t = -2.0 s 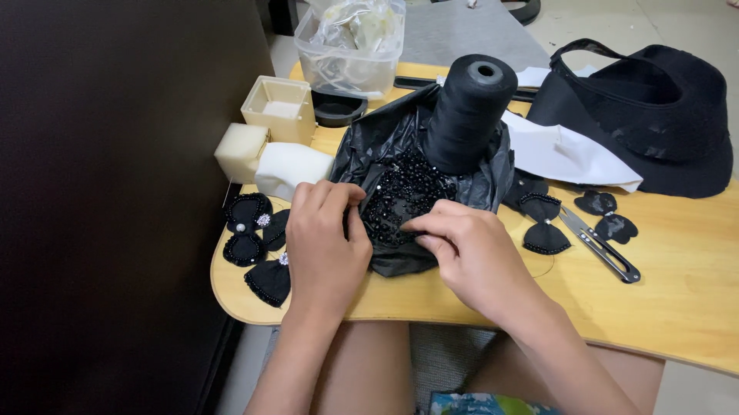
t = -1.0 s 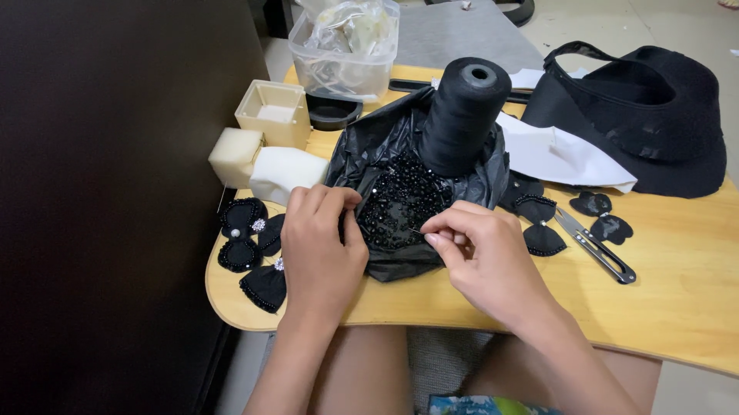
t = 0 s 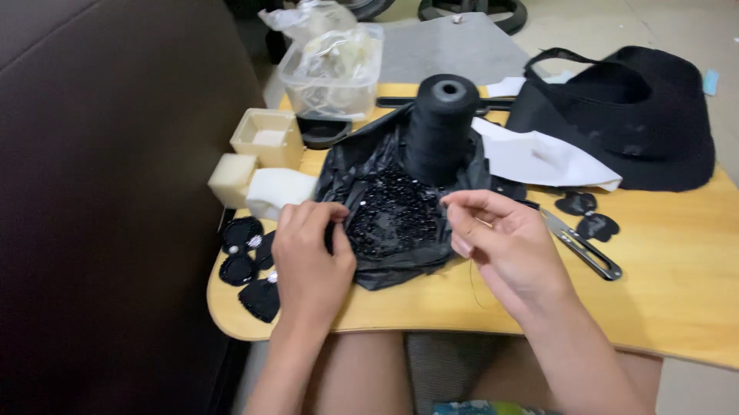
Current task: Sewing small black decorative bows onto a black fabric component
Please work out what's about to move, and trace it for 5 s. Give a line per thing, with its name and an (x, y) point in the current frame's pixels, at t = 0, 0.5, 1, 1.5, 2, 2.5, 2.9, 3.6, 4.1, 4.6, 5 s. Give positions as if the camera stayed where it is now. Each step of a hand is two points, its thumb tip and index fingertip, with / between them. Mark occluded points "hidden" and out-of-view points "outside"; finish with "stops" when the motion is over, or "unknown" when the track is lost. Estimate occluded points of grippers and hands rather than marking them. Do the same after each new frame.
black beaded fabric bow: (524, 227) (524, 227) (524, 227) (529, 213) (524, 223) (523, 220) (523, 220) (496, 246) (477, 265) (467, 260) (469, 273)
threaded sewing needle: (453, 209) (546, 202) (578, 173) (574, 177) (559, 206) (549, 201) (545, 201) (513, 210) (496, 228) (518, 248) (529, 247)
left hand: (335, 229)/(345, 219) (554, 199)/(558, 192) (595, 191)/(600, 193) (560, 175)/(564, 186) (533, 226)/(526, 213) (408, 242)/(397, 239) (410, 248)/(400, 237) (526, 247)/(531, 234) (500, 244)/(484, 262) (483, 235)/(481, 244) (489, 275)/(484, 272)
right hand: (446, 210)/(445, 198) (554, 201)/(538, 193) (594, 171)/(588, 172) (575, 191)/(569, 188) (566, 212)/(561, 226) (556, 205)/(551, 218) (549, 207)/(543, 223) (522, 210)/(513, 234) (504, 222)/(495, 237) (522, 248)/(511, 250) (535, 252)/(525, 254)

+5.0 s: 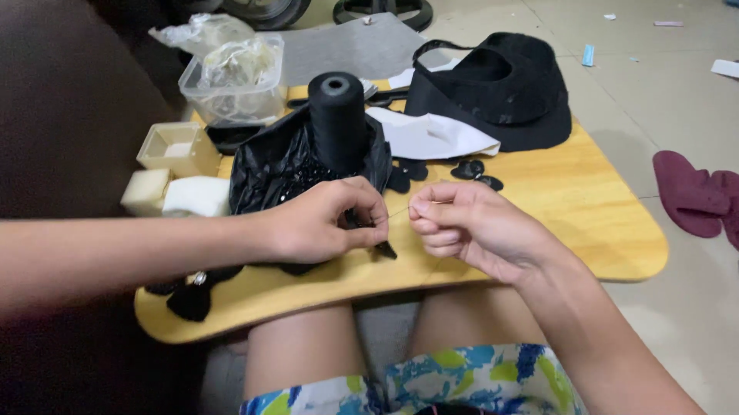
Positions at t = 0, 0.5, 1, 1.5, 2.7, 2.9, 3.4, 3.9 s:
black beaded fabric bow: (379, 243) (386, 223) (367, 232) (381, 191) (384, 199) (382, 201) (373, 198) (363, 193)
threaded sewing needle: (411, 207) (384, 230) (369, 241) (399, 220) (388, 217) (386, 219) (415, 214) (495, 186)
left hand: (384, 238)/(382, 237) (383, 236)/(380, 258) (374, 222)/(386, 240) (372, 207)/(376, 210) (390, 228)/(391, 239) (393, 237)/(392, 247) (379, 231)/(379, 242) (369, 218)/(363, 235)
right hand: (416, 210)/(409, 215) (393, 235)/(382, 232) (379, 249)/(364, 245) (406, 222)/(399, 217) (394, 222)/(387, 215) (392, 225)/(386, 218) (421, 225)/(417, 218) (500, 185)/(499, 187)

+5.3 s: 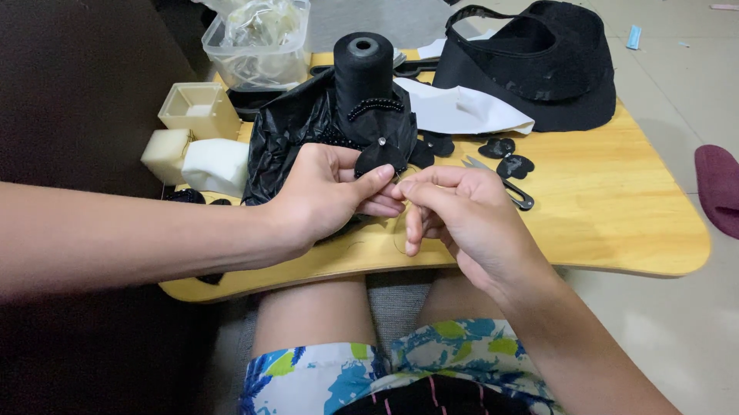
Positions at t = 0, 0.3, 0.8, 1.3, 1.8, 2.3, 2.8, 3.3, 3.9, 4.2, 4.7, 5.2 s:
black beaded fabric bow: (381, 142) (380, 141) (379, 139) (381, 139) (384, 142) (389, 148) (401, 161) (396, 168) (396, 158) (399, 166) (397, 173) (416, 214)
threaded sewing needle: (394, 187) (393, 182) (387, 180) (387, 179) (386, 173) (391, 179) (416, 194) (537, 137) (433, 178) (408, 204) (432, 197) (434, 209)
left hand: (392, 169)/(396, 180) (391, 173)/(389, 187) (389, 169)/(355, 188) (391, 169)/(342, 188) (394, 166)/(340, 187) (397, 175)/(396, 188) (411, 188)/(414, 192) (403, 199)/(405, 202) (407, 190)/(409, 197) (408, 195)/(408, 202) (407, 209)/(405, 173) (418, 207)/(426, 203)
right hand: (402, 188)/(390, 188) (396, 183)/(385, 200) (391, 188)/(383, 197) (388, 185)/(383, 195) (387, 174)/(376, 193) (386, 179)/(409, 195) (405, 176)/(405, 178) (572, 118)/(564, 123) (433, 184)/(424, 171) (406, 214)/(408, 199) (434, 198)/(429, 196) (439, 211)/(432, 216)

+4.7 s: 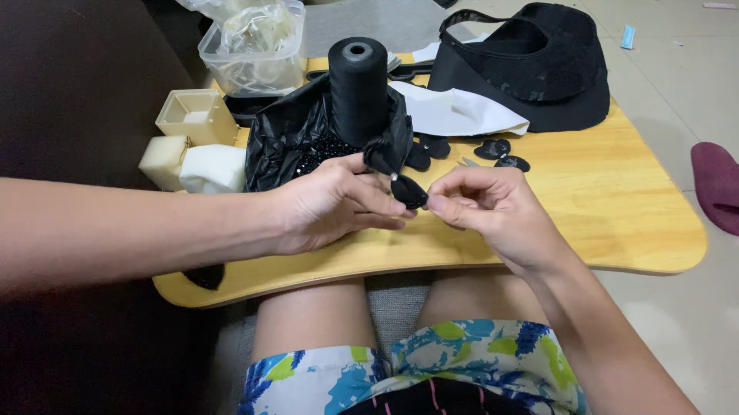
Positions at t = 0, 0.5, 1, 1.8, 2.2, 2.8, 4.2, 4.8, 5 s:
black beaded fabric bow: (394, 176) (413, 217) (405, 214) (391, 205) (391, 204) (392, 206) (394, 207) stops
threaded sewing needle: (428, 199) (431, 212) (432, 194) (417, 187) (437, 178) (426, 193) (424, 195) stops
left hand: (404, 212)/(402, 177) (415, 210)/(422, 206) (417, 222)/(426, 221) (409, 199)/(412, 204) (409, 198)/(412, 205) (409, 200)/(412, 206) (408, 200)/(413, 207) (411, 205)/(416, 211) (411, 206)/(416, 212)
right hand: (431, 201)/(425, 199) (436, 214)/(429, 219) (435, 201)/(428, 203) (422, 189)/(417, 184) (445, 177)/(435, 175) (430, 185)/(430, 193) (426, 190)/(427, 195) (423, 191)/(423, 193) (422, 191)/(420, 193)

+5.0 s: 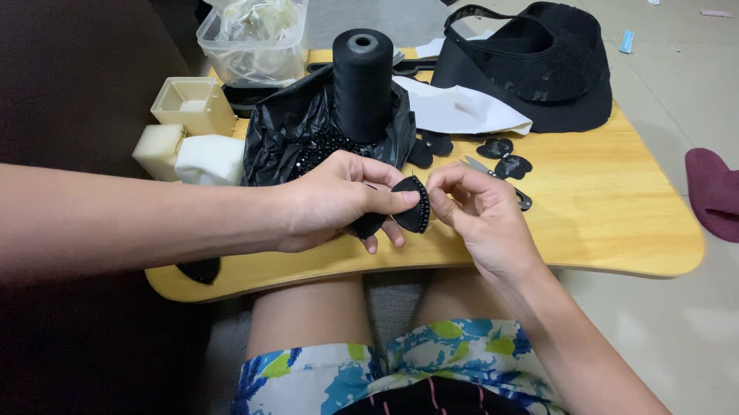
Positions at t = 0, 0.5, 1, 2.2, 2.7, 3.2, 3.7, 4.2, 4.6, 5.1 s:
black beaded fabric bow: (400, 206) (396, 205) (396, 206) (358, 210) (369, 205) (371, 206) stops
threaded sewing needle: (424, 188) (420, 185) (423, 192) (545, 98) (397, 209) (400, 210) (398, 209) (397, 202) (398, 205) (404, 205)
left hand: (416, 202)/(420, 208) (408, 200)/(412, 206) (408, 201)/(414, 208) (367, 202)/(348, 202) (378, 203)/(385, 208) (379, 203)/(385, 208) (379, 199)/(385, 207) (380, 198)/(387, 205) (381, 201)/(386, 207) (384, 194)/(390, 200)
right hand: (426, 187)/(424, 189) (421, 189)/(420, 174) (425, 194)/(425, 187) (525, 118)/(526, 128) (409, 222)/(404, 223) (417, 228)/(408, 227) (412, 222)/(402, 223) (410, 220)/(404, 222) (411, 221)/(400, 222) (412, 214)/(403, 215)

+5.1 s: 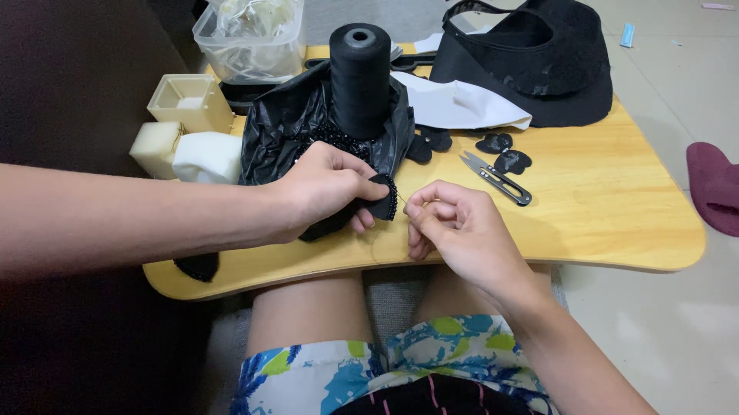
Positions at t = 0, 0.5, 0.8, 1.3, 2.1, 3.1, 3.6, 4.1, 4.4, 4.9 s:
black beaded fabric bow: (374, 202) (379, 208) (379, 209) (376, 186) (369, 178) (372, 196) (389, 177) (387, 183) (382, 184) (381, 181)
threaded sewing needle: (402, 201) (400, 202) (397, 202) (406, 193) (394, 200) (391, 195) (413, 181) (434, 177) (529, 121) (563, 125)
left hand: (382, 190)/(388, 197) (384, 198)/(389, 200) (389, 205)/(390, 196) (399, 206)/(392, 190) (390, 184)/(387, 194) (382, 211)/(381, 206) (390, 202)/(389, 198) (389, 209)/(390, 203) (386, 209)/(388, 206) (388, 203)/(388, 214)
right hand: (410, 210)/(401, 211) (403, 206)/(397, 210) (397, 206)/(393, 212) (409, 194)/(405, 198) (398, 198)/(394, 201) (388, 199)/(386, 198) (403, 191)/(398, 197) (424, 176)/(418, 175) (513, 132)/(510, 128) (546, 130)/(545, 136)

